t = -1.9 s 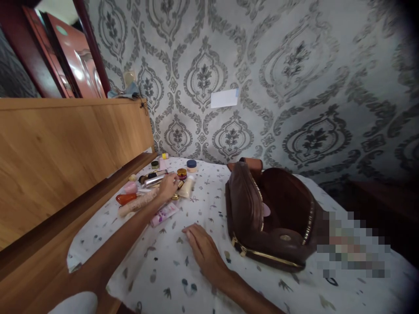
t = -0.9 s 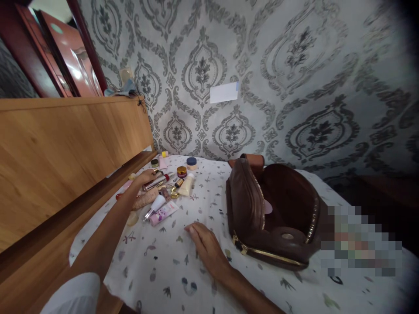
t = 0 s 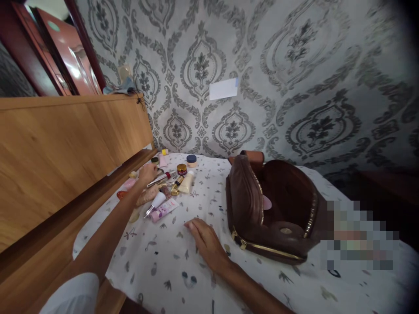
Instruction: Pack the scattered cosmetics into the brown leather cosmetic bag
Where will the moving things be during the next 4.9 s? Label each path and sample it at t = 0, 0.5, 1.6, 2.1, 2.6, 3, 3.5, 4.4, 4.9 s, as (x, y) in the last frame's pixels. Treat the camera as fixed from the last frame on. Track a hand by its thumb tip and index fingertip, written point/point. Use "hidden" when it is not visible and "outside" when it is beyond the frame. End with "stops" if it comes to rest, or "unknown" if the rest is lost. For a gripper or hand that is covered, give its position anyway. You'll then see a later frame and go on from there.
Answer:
round pink case: (128, 184) (128, 184) (128, 184) (133, 179) (138, 172) (196, 207) (204, 216) (214, 226) hidden
left hand: (159, 169)/(158, 172) (194, 188)/(197, 181) (184, 179)/(186, 177) unknown
right hand: (191, 222)/(185, 232) (190, 222)/(185, 233) (190, 223)/(187, 234) (191, 223)/(186, 233) (190, 224)/(187, 234) (191, 224)/(195, 207) (193, 218)/(197, 206) (190, 227)/(197, 206) (226, 226)/(240, 182)

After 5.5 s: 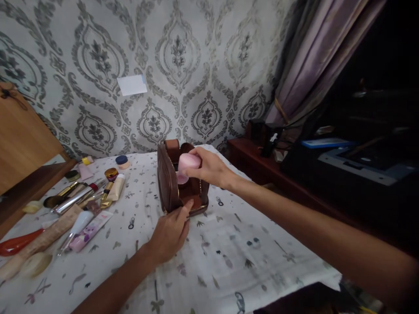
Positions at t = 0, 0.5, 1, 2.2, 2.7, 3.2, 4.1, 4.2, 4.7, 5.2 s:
round pink case: (189, 164) hidden hidden (179, 176) (179, 177) (179, 177) (185, 189) stops
left hand: (187, 222)/(195, 202) (185, 223)/(192, 203) (186, 224)/(192, 202) (186, 223)/(193, 203) (186, 223)/(192, 203) (186, 224)/(192, 202) (184, 225)/(188, 214) (181, 222)/(185, 212) (136, 190)/(142, 191) (109, 189)/(111, 188)
right hand: (184, 171)/(187, 159) (188, 191)/(183, 186) (189, 195)/(184, 191) (188, 192)/(181, 191) unknown

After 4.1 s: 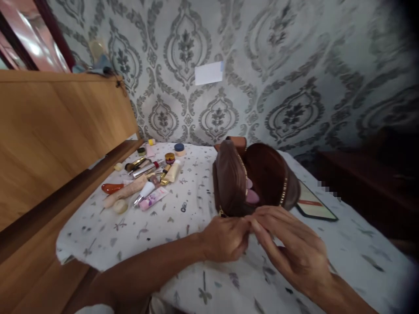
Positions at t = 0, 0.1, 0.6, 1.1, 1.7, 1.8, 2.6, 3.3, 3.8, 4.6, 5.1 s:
white tube with silver cap: (145, 192) (145, 192) (145, 192) (145, 192) (149, 186) (148, 185) (180, 190) (185, 195) (185, 194) (188, 193) (191, 193)
left hand: (247, 236)/(254, 227) (242, 231)/(248, 222) (197, 180)/(200, 182) (170, 171)/(171, 170) (151, 190)/(149, 183) (152, 186)/(149, 180) (177, 181)/(177, 180) (185, 189)/(182, 184) stops
right hand: (254, 220)/(248, 229) (245, 217)/(241, 227) (197, 222)/(194, 230) (185, 217)/(183, 225) (186, 218)/(184, 225) (186, 217)/(184, 225) (188, 210)/(185, 211) (186, 211)/(188, 209) (185, 206)/(187, 204) (191, 200)/(194, 195) (195, 197)/(196, 194)

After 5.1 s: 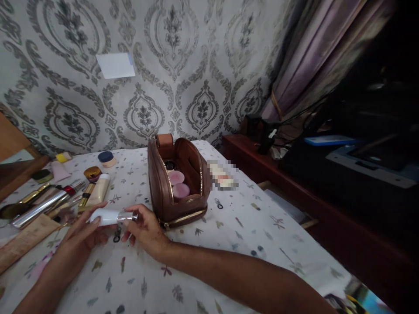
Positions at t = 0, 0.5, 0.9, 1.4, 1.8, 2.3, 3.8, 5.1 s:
white tube with silver cap: (114, 217) (111, 218) (101, 221) (99, 225) (99, 228) (99, 227) (99, 227) hidden
left hand: (105, 216)/(107, 202) (103, 214)/(106, 215) (101, 212)/(107, 211) (108, 230)/(113, 213) (115, 236)/(119, 223) (116, 234)/(119, 219) (97, 215)/(114, 223) (189, 227)/(188, 194)
right hand: (117, 221)/(125, 212) (119, 222)/(125, 209) (120, 218)/(124, 206) (117, 217)/(122, 219) (114, 221)/(118, 221) (114, 220)/(121, 220) (115, 217)/(120, 210) (191, 143)/(204, 143)

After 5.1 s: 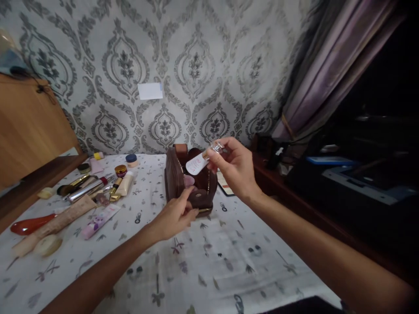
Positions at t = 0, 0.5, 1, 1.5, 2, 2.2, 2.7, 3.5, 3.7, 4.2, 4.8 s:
white tube with silver cap: (202, 160) (202, 179) (200, 185) (200, 188) (203, 187) (203, 187) (204, 189) (203, 187) (203, 186) (203, 187) (200, 183)
left hand: (199, 211)/(199, 189) (196, 225)/(201, 203) (194, 226)/(199, 203) (192, 225)/(198, 203) (191, 226)/(196, 200) (191, 226)/(196, 200) (191, 227)/(197, 201) (190, 226)/(192, 197) (190, 226)/(192, 197) (189, 225)/(192, 197) (176, 205)/(173, 182)
right hand: (206, 148)/(214, 150) (198, 170)/(200, 170) (199, 186)/(197, 183) (204, 182)/(199, 181) (204, 180)/(203, 185) (206, 180)/(206, 184) (203, 184)/(201, 184) (203, 176)/(204, 183) (201, 175)/(204, 181) (199, 177)/(203, 182) (165, 209)/(163, 219)

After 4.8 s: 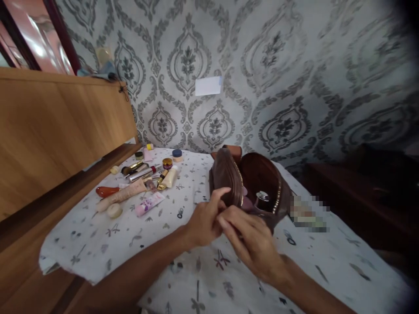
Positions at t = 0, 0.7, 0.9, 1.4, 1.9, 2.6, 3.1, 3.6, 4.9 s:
slim cream tube with shiny cap: hidden hidden hidden hidden (164, 176) (177, 189) (182, 191) (178, 192) (177, 200)
left hand: (231, 218)/(229, 190) (154, 178)/(156, 174) (154, 180)/(155, 175) (155, 177)/(156, 177) (157, 164)/(154, 161) (168, 171)/(166, 172) (171, 181)/(168, 180) (172, 180)/(167, 188) (128, 175)/(125, 174)
right hand: (223, 221)/(219, 230) (177, 206)/(175, 211) (178, 207)/(175, 212) (178, 208)/(176, 214) (180, 204)/(175, 205) (188, 197)/(185, 208) (191, 195)/(189, 203) (192, 195)/(189, 197) (184, 200)/(189, 195)

